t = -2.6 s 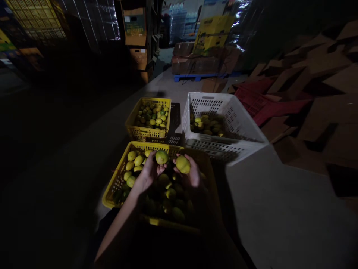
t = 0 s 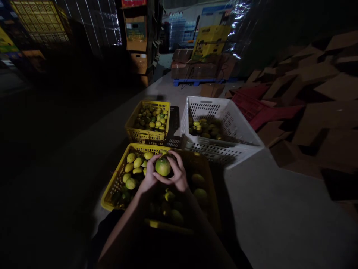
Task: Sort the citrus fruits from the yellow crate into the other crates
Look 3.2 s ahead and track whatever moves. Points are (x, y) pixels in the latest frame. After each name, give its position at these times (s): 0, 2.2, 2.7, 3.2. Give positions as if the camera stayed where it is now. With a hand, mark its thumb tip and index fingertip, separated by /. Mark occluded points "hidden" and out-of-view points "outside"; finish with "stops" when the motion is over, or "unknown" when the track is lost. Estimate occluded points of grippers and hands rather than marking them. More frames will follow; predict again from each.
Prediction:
left hand: (160, 162)/(157, 153) (158, 154)/(158, 153) (152, 153)/(153, 151) (153, 157)/(156, 154)

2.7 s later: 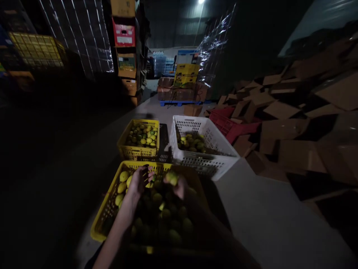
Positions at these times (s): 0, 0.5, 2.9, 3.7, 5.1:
large yellow lemon: hidden hidden (192, 181) (181, 175) hidden

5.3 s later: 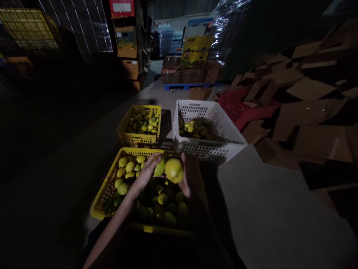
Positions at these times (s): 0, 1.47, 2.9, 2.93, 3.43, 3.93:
large yellow lemon: (174, 170) (169, 165) hidden hidden (143, 158) (144, 159)
light green citrus fruit: (159, 167) (149, 160) (151, 170) (150, 170) (160, 163) (160, 162)
left hand: (162, 156)/(163, 152) (146, 153)/(147, 149) (149, 156)/(153, 155) (148, 155)/(153, 154) (135, 147)/(145, 148) (133, 147)/(143, 148)
right hand: (182, 152)/(174, 157) (174, 157)/(171, 158) (142, 180)/(150, 158) (141, 180)/(149, 160) (151, 169)/(158, 154) (155, 166)/(162, 154)

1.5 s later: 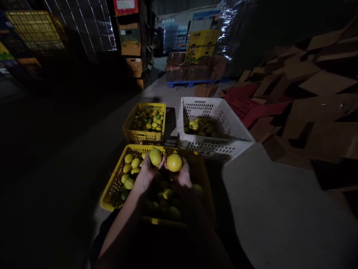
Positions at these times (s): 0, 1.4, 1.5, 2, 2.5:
large yellow lemon: (175, 162) hidden hidden (150, 154) (150, 155)
light green citrus fruit: (155, 157) (157, 166) (157, 167) (166, 160) (166, 158)
left hand: (152, 150)/(153, 147) (155, 153)/(159, 152) (155, 152)/(159, 151) (141, 144)/(151, 145) (140, 144)/(150, 145)
right hand: (179, 154)/(177, 155) (149, 175)/(156, 155) (148, 176)/(155, 156) (158, 165)/(164, 151) (162, 162)/(168, 150)

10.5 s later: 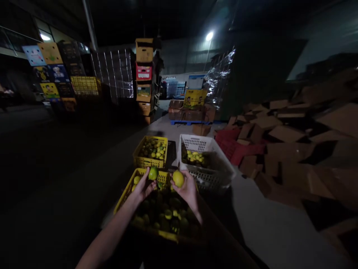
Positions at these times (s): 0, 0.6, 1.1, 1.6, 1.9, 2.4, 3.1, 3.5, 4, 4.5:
round green citrus fruit: (153, 173) (163, 166) (167, 169) (170, 174) (167, 172) (170, 172) (166, 175) (161, 177) (160, 180) (158, 178)
oval yellow lemon: (178, 178) (187, 177) (181, 179) (183, 175) (184, 175) (183, 174) (179, 177) (183, 176) (183, 182) (180, 186)
left hand: (152, 165)/(155, 171) (159, 160)/(167, 168) (171, 171)/(166, 169) (177, 184)/(169, 168) (172, 177)/(167, 167) (175, 180)/(168, 165) (162, 167)/(169, 174) (159, 169)/(164, 173) (158, 174)/(165, 175) (155, 174)/(160, 173)
right hand: (178, 168)/(177, 171) (186, 168)/(184, 177) (179, 177)/(180, 177) (177, 181)/(184, 171) (182, 175)/(185, 169) (180, 179)/(185, 169) (183, 173)/(179, 174) (186, 172)/(180, 173) (187, 170)/(180, 179) (181, 172)/(177, 181)

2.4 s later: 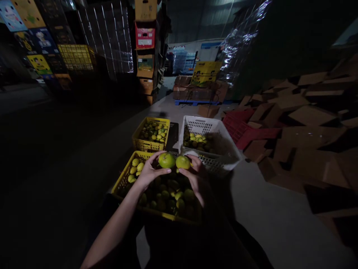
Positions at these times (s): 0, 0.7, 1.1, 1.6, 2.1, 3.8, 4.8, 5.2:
round green citrus fruit: (167, 161) (163, 163) (157, 165) (157, 167) (155, 165) (138, 162) (191, 138) (210, 129)
oval yellow lemon: (183, 162) (177, 166) (183, 165) (182, 172) (178, 175) (158, 130) hidden hidden
left hand: (172, 170)/(166, 153) (159, 154)/(167, 162) (156, 156)/(161, 161) (156, 161)/(162, 161) (152, 161)/(158, 160) (135, 156)/(139, 154) unknown
right hand: (179, 168)/(185, 156) (182, 162)/(178, 162) (187, 160)/(180, 161) (187, 159)/(178, 168) (180, 160)/(175, 169) (164, 136)/(160, 139) (184, 173)/(186, 173) (193, 170)/(196, 170)

